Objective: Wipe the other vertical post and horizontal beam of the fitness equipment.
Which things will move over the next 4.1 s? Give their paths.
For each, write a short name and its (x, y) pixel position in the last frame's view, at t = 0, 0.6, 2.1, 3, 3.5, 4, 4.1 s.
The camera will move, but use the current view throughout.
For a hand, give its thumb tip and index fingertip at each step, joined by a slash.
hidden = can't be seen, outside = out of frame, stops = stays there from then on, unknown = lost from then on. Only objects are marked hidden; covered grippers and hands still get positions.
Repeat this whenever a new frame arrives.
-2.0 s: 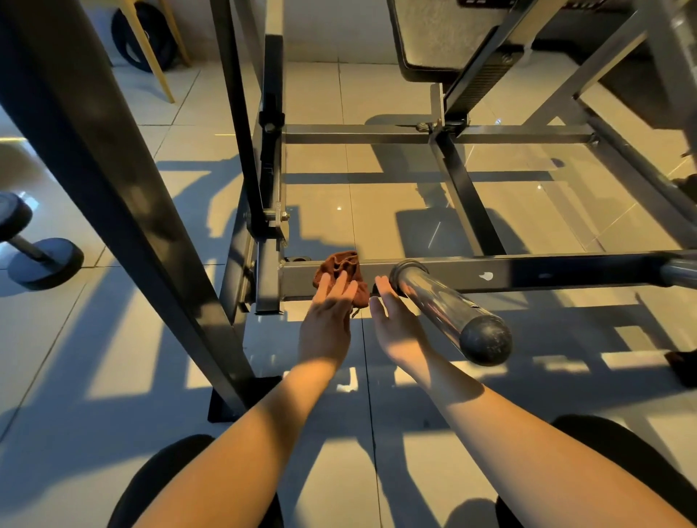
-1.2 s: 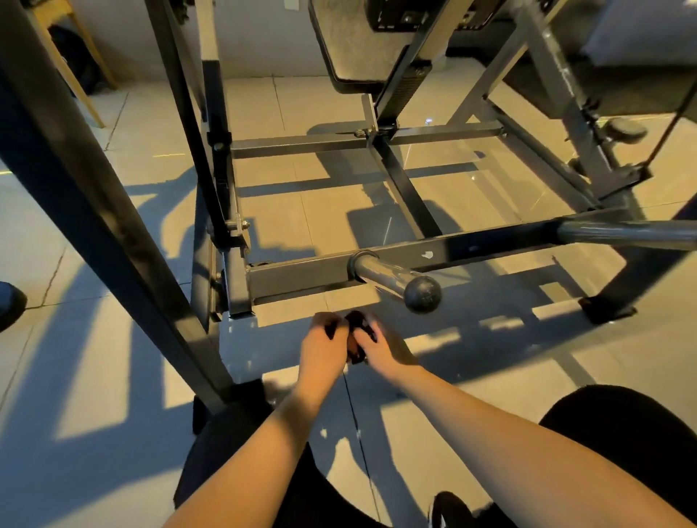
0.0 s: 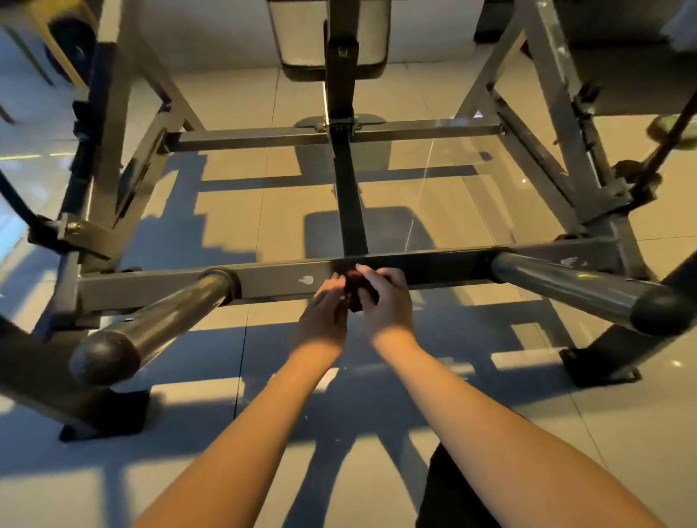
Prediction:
brown cleaning cloth: (359, 288) (379, 295) (312, 294) (325, 284) (329, 281) (426, 278) (415, 274)
left hand: (338, 300)/(344, 276) (337, 304)/(335, 290) (281, 309)/(280, 289) (283, 312)/(277, 290) (288, 310)/(281, 289) (352, 306)/(350, 282) (363, 305)/(361, 281)
right hand: (366, 289)/(359, 267) (383, 287)/(375, 267) (316, 293)/(305, 278) (332, 281)/(332, 265) (332, 278)/(332, 257) (434, 271)/(440, 253) (421, 271)/(426, 251)

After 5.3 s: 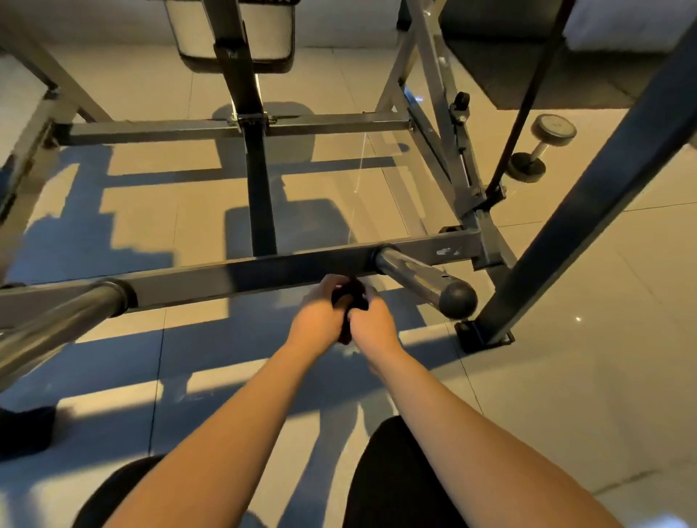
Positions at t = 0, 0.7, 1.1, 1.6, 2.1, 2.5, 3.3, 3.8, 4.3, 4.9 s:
brown cleaning cloth: (348, 303) (427, 342) (476, 331) (501, 296) (451, 260) (458, 247) (429, 244) (439, 257) (443, 258) (420, 263)
left hand: (347, 294)/(349, 283) (416, 326)/(425, 321) (477, 313)/(483, 315) (506, 289)/(500, 275) (455, 261)/(453, 249) (465, 277)/(478, 252) (429, 264)/(430, 245) (437, 270)/(440, 249) (441, 278)/(446, 251) (435, 270)/(442, 258)
right hand: (357, 315)/(353, 286) (441, 335)/(438, 322) (489, 322)/(483, 303) (510, 290)/(497, 275) (478, 274)/(466, 252) (481, 257)/(473, 241) (477, 269)/(478, 237) stops

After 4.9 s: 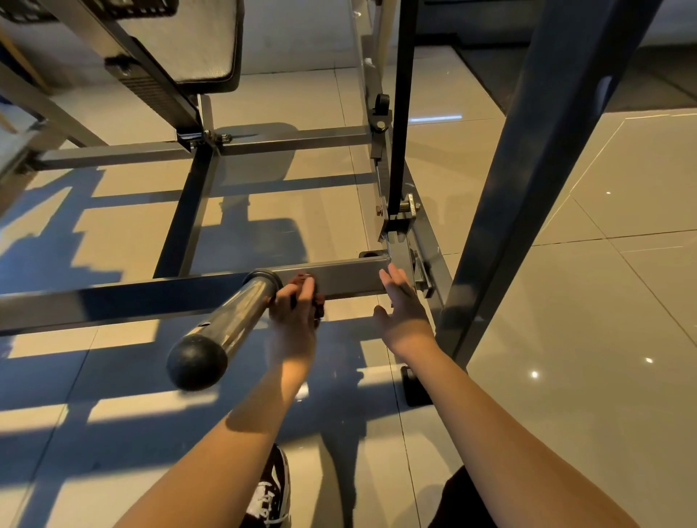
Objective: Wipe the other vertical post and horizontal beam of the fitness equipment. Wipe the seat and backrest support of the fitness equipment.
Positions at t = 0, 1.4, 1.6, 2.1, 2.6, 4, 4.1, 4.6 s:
brown cleaning cloth: (305, 296) (494, 325) (462, 334) (472, 331) (468, 339) (489, 336) (498, 319) (531, 271)
left hand: (326, 304)/(335, 290) (454, 329)/(456, 317) (439, 334)/(441, 332) (446, 323)/(459, 318) (444, 340)/(447, 324) (458, 331)/(472, 333) (465, 323)/(474, 315) (489, 296)/(483, 274)
right hand: (378, 307)/(380, 269) (499, 317)/(508, 304) (468, 330)/(475, 322) (487, 328)/(494, 320) (481, 336)/(487, 327) (497, 334)/(505, 315) (503, 320)/(514, 297) (530, 276)/(549, 252)

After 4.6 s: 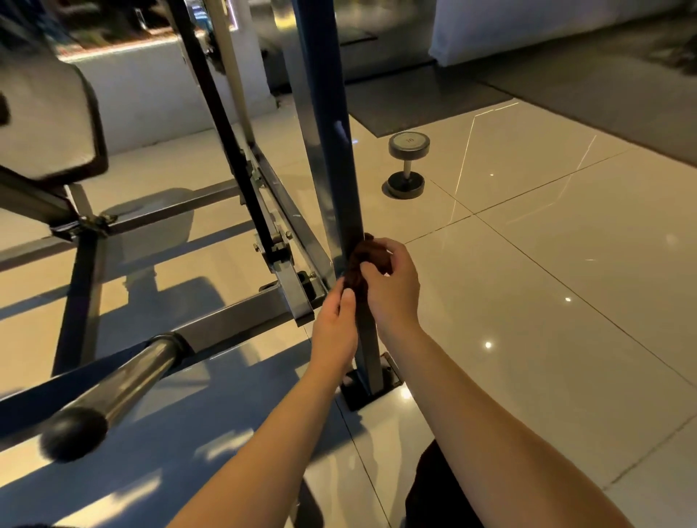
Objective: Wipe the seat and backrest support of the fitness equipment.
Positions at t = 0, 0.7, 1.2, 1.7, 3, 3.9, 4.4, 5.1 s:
brown cleaning cloth: (367, 260) (355, 155) (353, 159) (358, 210) (307, 169) (342, 277) (348, 310) (335, 249)
left hand: (347, 289)/(343, 273) (322, 163)/(321, 142) (318, 164)/(321, 149) (329, 219)/(335, 201) (320, 182)/(303, 141) (345, 286)/(341, 267) (343, 308)/(344, 299) (338, 250)/(329, 237)
right hand: (368, 264)/(373, 242) (353, 148)/(359, 130) (351, 154)/(354, 137) (350, 206)/(349, 193) (346, 157)/(335, 148) (356, 249)/(350, 241) (370, 296)/(366, 285) (370, 225)/(364, 214)

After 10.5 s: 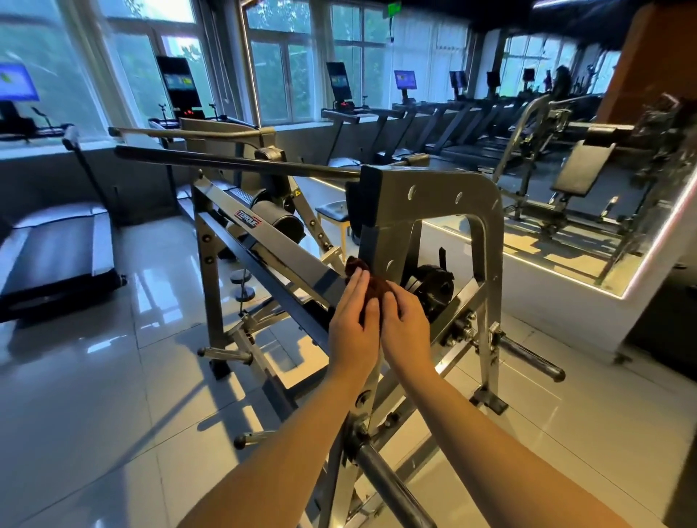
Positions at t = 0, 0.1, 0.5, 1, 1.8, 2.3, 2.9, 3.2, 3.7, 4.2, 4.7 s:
brown cleaning cloth: (369, 284) (367, 288) (367, 289) (359, 322) (368, 315) (373, 306) (425, 244) (417, 199) (426, 207) (435, 204) (419, 192)
left hand: (370, 299)/(363, 272) (370, 303)/(363, 276) (365, 297)/(359, 270) (352, 324)/(347, 300) (364, 323)/(357, 295) (364, 306)/(358, 280) (405, 252)/(399, 222) (396, 244)/(392, 213) (401, 235)/(393, 202) (401, 234)/(392, 201) (411, 217)/(402, 181)
right hand: (389, 292)/(379, 283) (387, 292)/(378, 283) (380, 290)/(373, 282) (378, 308)/(386, 286) (389, 304)/(383, 290) (391, 300)/(379, 292) (444, 231)/(443, 211) (410, 202)/(414, 176) (427, 206)/(429, 183) (431, 207)/(433, 185) (415, 206)/(410, 178)

